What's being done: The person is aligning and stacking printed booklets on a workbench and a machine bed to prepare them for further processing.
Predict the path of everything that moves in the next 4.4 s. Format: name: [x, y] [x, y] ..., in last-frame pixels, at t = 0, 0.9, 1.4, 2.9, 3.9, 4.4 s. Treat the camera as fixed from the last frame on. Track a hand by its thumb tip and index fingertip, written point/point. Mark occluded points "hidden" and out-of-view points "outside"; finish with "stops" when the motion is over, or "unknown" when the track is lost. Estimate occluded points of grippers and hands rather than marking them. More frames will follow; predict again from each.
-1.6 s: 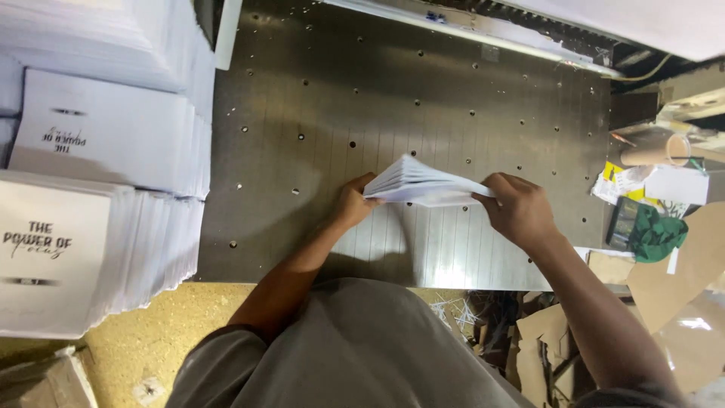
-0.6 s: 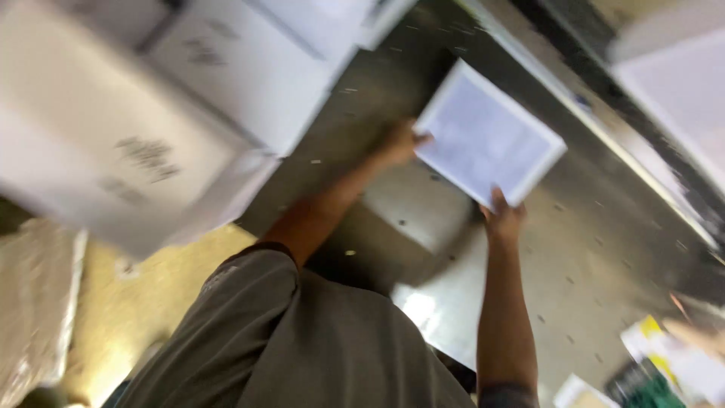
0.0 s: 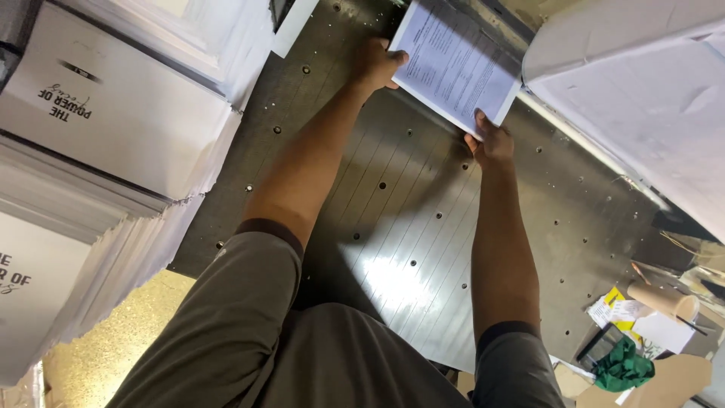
stack of printed booklets: [459, 66] [452, 73] [458, 87] [456, 100] stops
left hand: [408, 57]/[404, 55] [405, 61]/[402, 58] [421, 103]/[400, 98] [401, 100]/[391, 93] [418, 84]/[411, 77] [417, 87]/[404, 81]
right hand: [477, 111]/[482, 117] [478, 115]/[476, 124] [447, 116]/[446, 121] [482, 147]/[484, 142] [497, 132]/[498, 127] [494, 140]/[487, 148]

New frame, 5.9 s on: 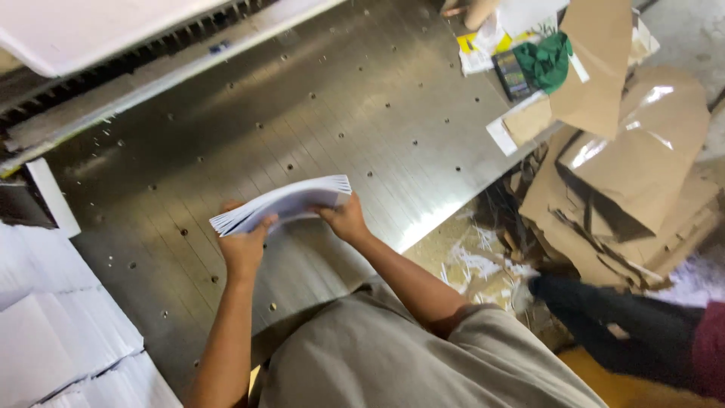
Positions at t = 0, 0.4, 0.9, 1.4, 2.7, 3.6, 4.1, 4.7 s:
stack of printed booklets: [283, 204] [287, 197] [314, 182] [320, 173] [323, 286] [322, 283] [321, 279] [320, 286]
orange pencil: [454, 11] [454, 11] [454, 11] [454, 11] hidden [302, 237] [290, 249] [287, 247]
left hand: [276, 214]/[249, 213] [290, 210]/[270, 211] [298, 209]/[270, 209] [311, 203]/[288, 207] [339, 293]/[328, 304] [341, 287]/[340, 304] [341, 290]/[340, 305] [340, 293]/[337, 307]
right hand: [307, 206]/[315, 196] [319, 198]/[321, 191] [329, 194]/[327, 171] [328, 186]/[324, 163] [436, 16]/[448, 15] [276, 248]/[274, 249] [274, 254]/[271, 252] [274, 253]/[269, 253]

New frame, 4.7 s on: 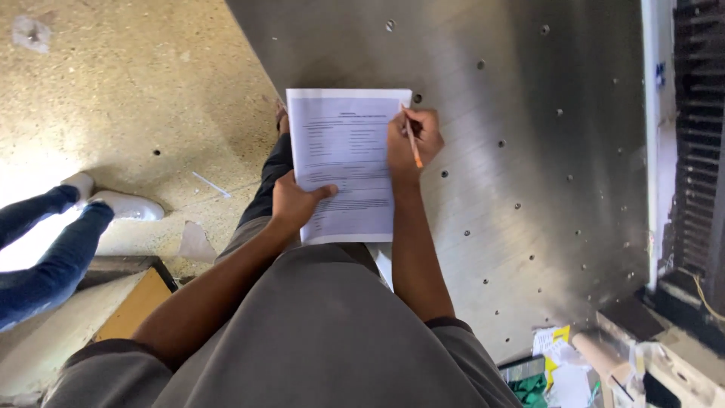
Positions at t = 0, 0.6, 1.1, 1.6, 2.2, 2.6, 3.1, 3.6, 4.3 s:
stack of printed booklets: [347, 164] [344, 163] [344, 162] [348, 167] [362, 140] [426, 185] [382, 192] [359, 182] [348, 180]
orange pencil: [411, 137] [409, 134] [405, 132] [492, 167] [546, 212] stops
left hand: [338, 191]/[316, 181] [340, 187]/[319, 180] [341, 186]/[319, 181] [338, 192]/[313, 177] [340, 136]/[349, 96] [426, 160]/[457, 145] [330, 206]/[319, 195] [304, 194]/[300, 172] [296, 185]/[297, 161]
right hand: [404, 115]/[406, 110] [402, 112]/[402, 113] [402, 110]/[400, 111] [470, 171]/[479, 185] [417, 146]/[420, 127] [434, 221]/[437, 217] [350, 238]/[352, 235] [418, 293]/[419, 276] [394, 255]/[404, 238]

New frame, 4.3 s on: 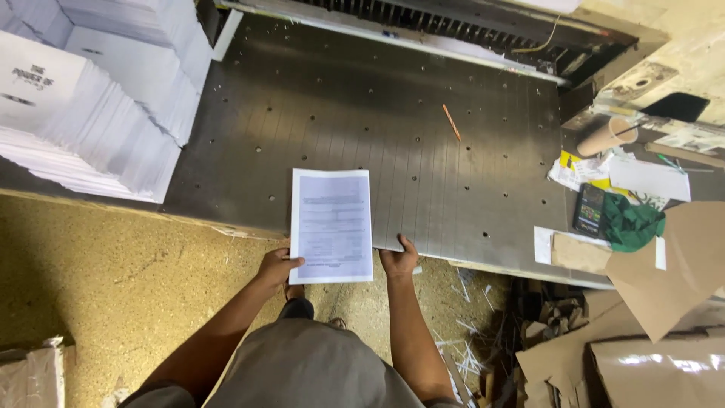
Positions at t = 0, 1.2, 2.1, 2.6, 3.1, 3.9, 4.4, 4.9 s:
stack of printed booklets: [331, 226] [324, 212] [332, 54] [320, 44] [325, 46] [330, 35] [336, 34] hidden
left hand: [307, 256]/[298, 249] [288, 240]/[287, 223] [313, 38]/[308, 34] [307, 51]/[296, 33] [307, 49]/[295, 30] [332, 50]/[324, 48] [336, 48]/[328, 46] [335, 39]/[329, 29]
right hand: [402, 231]/[399, 219] [349, 252]/[353, 240] [368, 72]/[376, 70] [365, 85]/[380, 79] [359, 81]/[377, 63] [440, 221]/[439, 232] [414, 218]/[407, 224] [412, 217]/[407, 224]

